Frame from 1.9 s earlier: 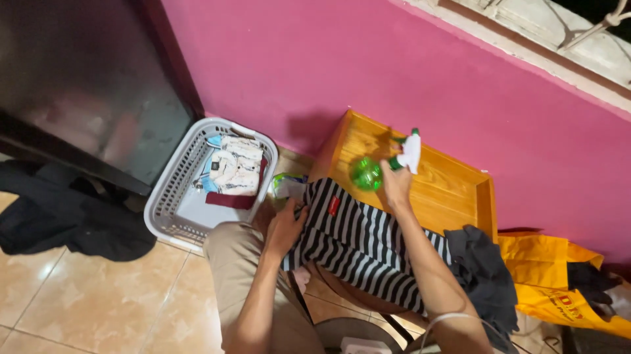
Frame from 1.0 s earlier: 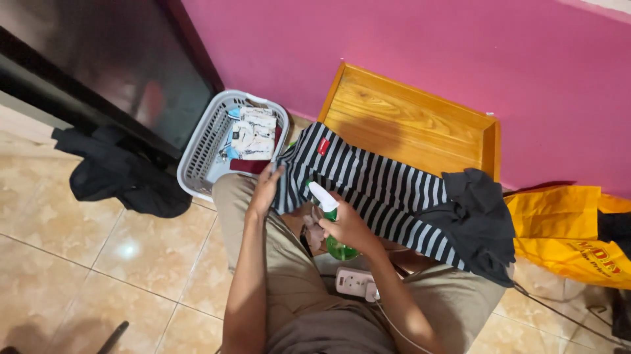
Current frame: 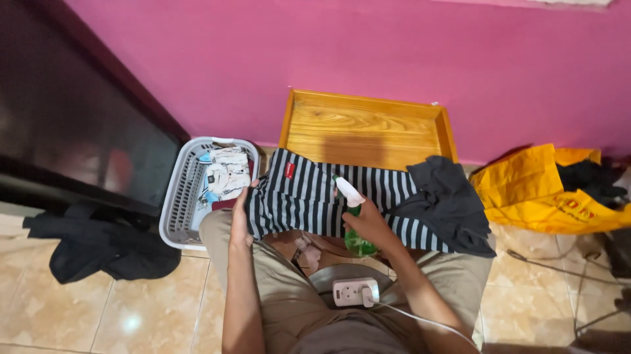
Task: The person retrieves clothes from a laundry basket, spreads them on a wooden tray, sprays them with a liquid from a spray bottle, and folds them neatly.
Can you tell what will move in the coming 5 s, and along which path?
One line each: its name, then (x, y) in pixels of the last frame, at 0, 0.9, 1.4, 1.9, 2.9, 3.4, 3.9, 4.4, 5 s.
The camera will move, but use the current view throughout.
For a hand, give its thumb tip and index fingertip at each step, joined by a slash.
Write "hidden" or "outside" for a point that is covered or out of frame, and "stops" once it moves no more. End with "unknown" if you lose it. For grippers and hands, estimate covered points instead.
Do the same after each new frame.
green spray bottle with white nozzle: (357, 221) (378, 250) (409, 243) (447, 251) (513, 283) (513, 272) (413, 267) (327, 241) (442, 226)
right hand: (345, 217)/(343, 191) (360, 243)/(337, 221) (386, 238)/(379, 238) (430, 249)/(427, 248) (489, 247)/(494, 249) (512, 258)/(521, 249) (380, 248)/(383, 229) (297, 226)/(295, 215) (458, 205)/(459, 188)

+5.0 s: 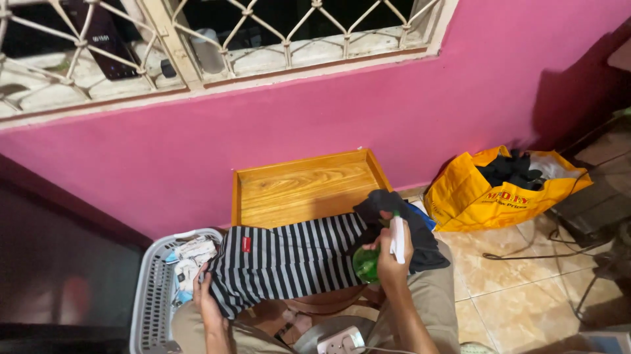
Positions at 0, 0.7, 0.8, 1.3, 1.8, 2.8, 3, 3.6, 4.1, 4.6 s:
green spray bottle with white nozzle: (381, 252) (385, 299) (385, 297) (352, 283) (356, 286) (363, 278) (370, 273) (353, 279) (333, 268) (334, 273)
black and gray striped shirt: (320, 256) (354, 245) (350, 245) (355, 244) (344, 244) (304, 238) (322, 241) (331, 241) (323, 239) (323, 241)
left hand: (211, 273)/(205, 264) (331, 254)/(326, 233) (318, 258)/(316, 244) (292, 222)/(291, 219) (288, 283)/(268, 288) (286, 258)/(282, 256) (338, 272)/(332, 267) (292, 295)/(288, 280) (287, 295)/(289, 289) (292, 300)/(293, 293)
right hand: (386, 229)/(382, 214) (354, 274)/(346, 264) (355, 268)/(350, 257) (320, 260)/(321, 249) (326, 264)/(330, 259) (346, 252)/(338, 259) (356, 244)/(346, 234) (312, 261)/(315, 249) (298, 247)/(319, 271) (297, 244)/(303, 250)

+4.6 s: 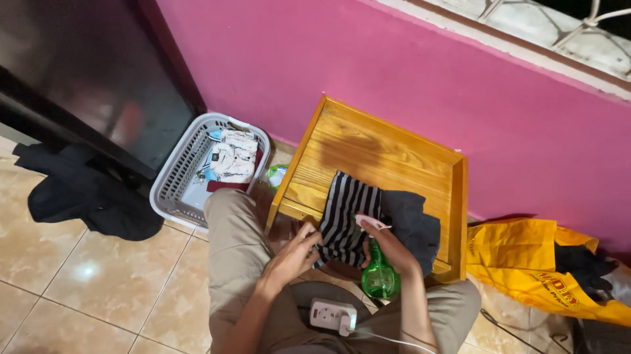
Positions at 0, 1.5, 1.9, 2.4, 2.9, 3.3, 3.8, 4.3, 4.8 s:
green spray bottle with white nozzle: (377, 262) (424, 310) (430, 318) (420, 302) (437, 273) (426, 217) (427, 212) (438, 148) (438, 148)
black and gray striped shirt: (377, 221) (375, 224) (369, 237) (375, 238) (363, 218) (204, 145) (179, 191) (230, 146) (230, 146)
left hand: (316, 252)/(321, 247) (401, 263)/(415, 246) (397, 238)/(374, 214) (391, 227)/(385, 222) (354, 205)/(342, 160) (173, 149)/(134, 151) (154, 176)/(142, 182) (241, 155)/(237, 155) (227, 172)/(228, 171)
right hand: (361, 214)/(357, 219) (449, 284)/(423, 298) (452, 287)/(428, 290) (442, 282)/(454, 269) (456, 254)/(457, 239) (432, 198)/(441, 193) (394, 208)/(414, 216) (403, 207)/(411, 224) (397, 212)/(398, 209)

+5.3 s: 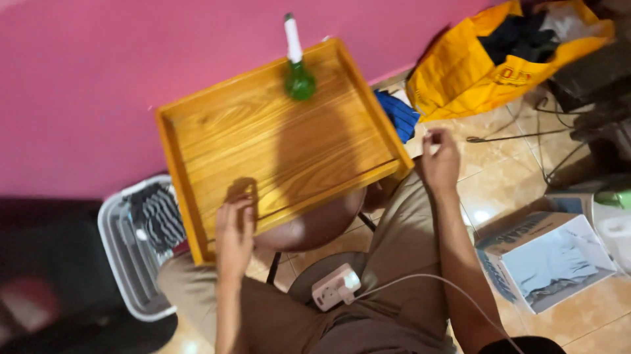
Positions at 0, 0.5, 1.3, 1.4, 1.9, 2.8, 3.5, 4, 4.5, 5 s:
navy and blue jersey: (397, 115) (397, 115) (397, 115) (397, 115) (391, 116) (424, 89) (312, 291) (294, 319) (312, 310) (305, 239)
left hand: (248, 212)/(253, 205) (359, 145)/(357, 141) (355, 141)/(354, 134) (355, 141)/(354, 134) (356, 139)/(359, 132) (360, 126)/(358, 114) (251, 303)/(255, 297) outside (197, 322)/(105, 280) (315, 242)/(297, 217)
right hand: (427, 135)/(428, 133) (403, 163)/(409, 162) (372, 150)/(385, 138) (372, 155)/(382, 143) (374, 149)/(380, 147) (414, 57)/(408, 60) (390, 225)/(368, 179) (416, 213)/(389, 198) (385, 278)/(375, 279) (350, 231)/(335, 210)

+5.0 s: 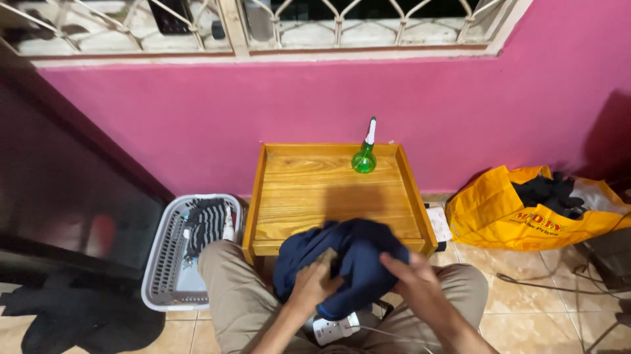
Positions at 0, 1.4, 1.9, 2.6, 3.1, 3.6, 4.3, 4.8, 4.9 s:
green spray bottle with white nozzle: (366, 150) (366, 150) (366, 150) (366, 150) (366, 150) (366, 151) (449, 271) (448, 273) (446, 264)
navy and blue jersey: (340, 264) (364, 131) (337, 226) (329, 240) (335, 253) (337, 256) (329, 268) (331, 260) (333, 259)
left hand: (342, 280)/(335, 253) (138, 147)/(137, 140) (227, 300)/(232, 290) (209, 215)/(216, 219) (260, 180)/(253, 175) (261, 186)/(253, 170) (362, 165)/(363, 159) (380, 170)/(375, 147) (356, 182)/(352, 158)
right hand: (383, 255)/(374, 242) (625, 141)/(598, 107) (481, 337)/(474, 322) (466, 246)/(472, 238) (415, 194)/(414, 179) (356, 149)/(377, 134) (442, 256)/(442, 232) (439, 253)/(432, 234) (430, 248)/(432, 216)

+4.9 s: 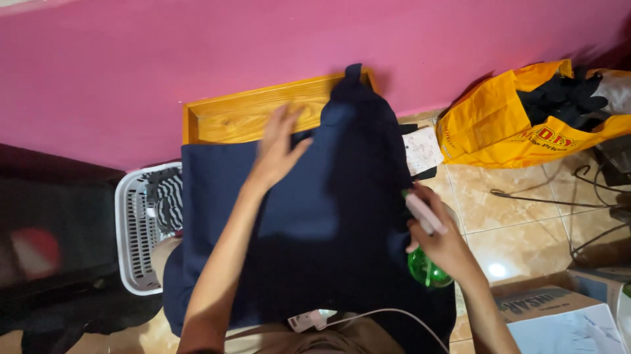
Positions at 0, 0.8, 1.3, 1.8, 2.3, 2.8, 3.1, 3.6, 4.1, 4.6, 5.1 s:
green spray bottle with white nozzle: (427, 248) (315, 186) (212, 208) (246, 222) (359, 182) (308, 241) (233, 240) (235, 281) (221, 320) (224, 337) (271, 332)
navy and blue jersey: (308, 221) (308, 221) (282, 224) (286, 228) (286, 231) (260, 241) (262, 232) (239, 244) (243, 254) (259, 264) (259, 273)
left hand: (312, 141)/(302, 109) (206, 172)/(218, 170) (193, 177)/(183, 178) (203, 177)/(201, 173) (199, 179)/(193, 174) (168, 191)/(160, 188) (188, 245)/(185, 245) (146, 253)/(137, 246) (154, 295)/(139, 277) (183, 351)/(183, 330) outside/(168, 350)
right hand: (406, 230)/(409, 185) (301, 163)/(312, 159) (202, 190)/(196, 168) (239, 208)/(238, 191) (344, 146)/(353, 139) (286, 210)/(307, 186) (203, 211)/(219, 201) (205, 255)/(214, 235) (193, 310)/(196, 299) (182, 331)/(187, 304) (226, 313)/(249, 311)

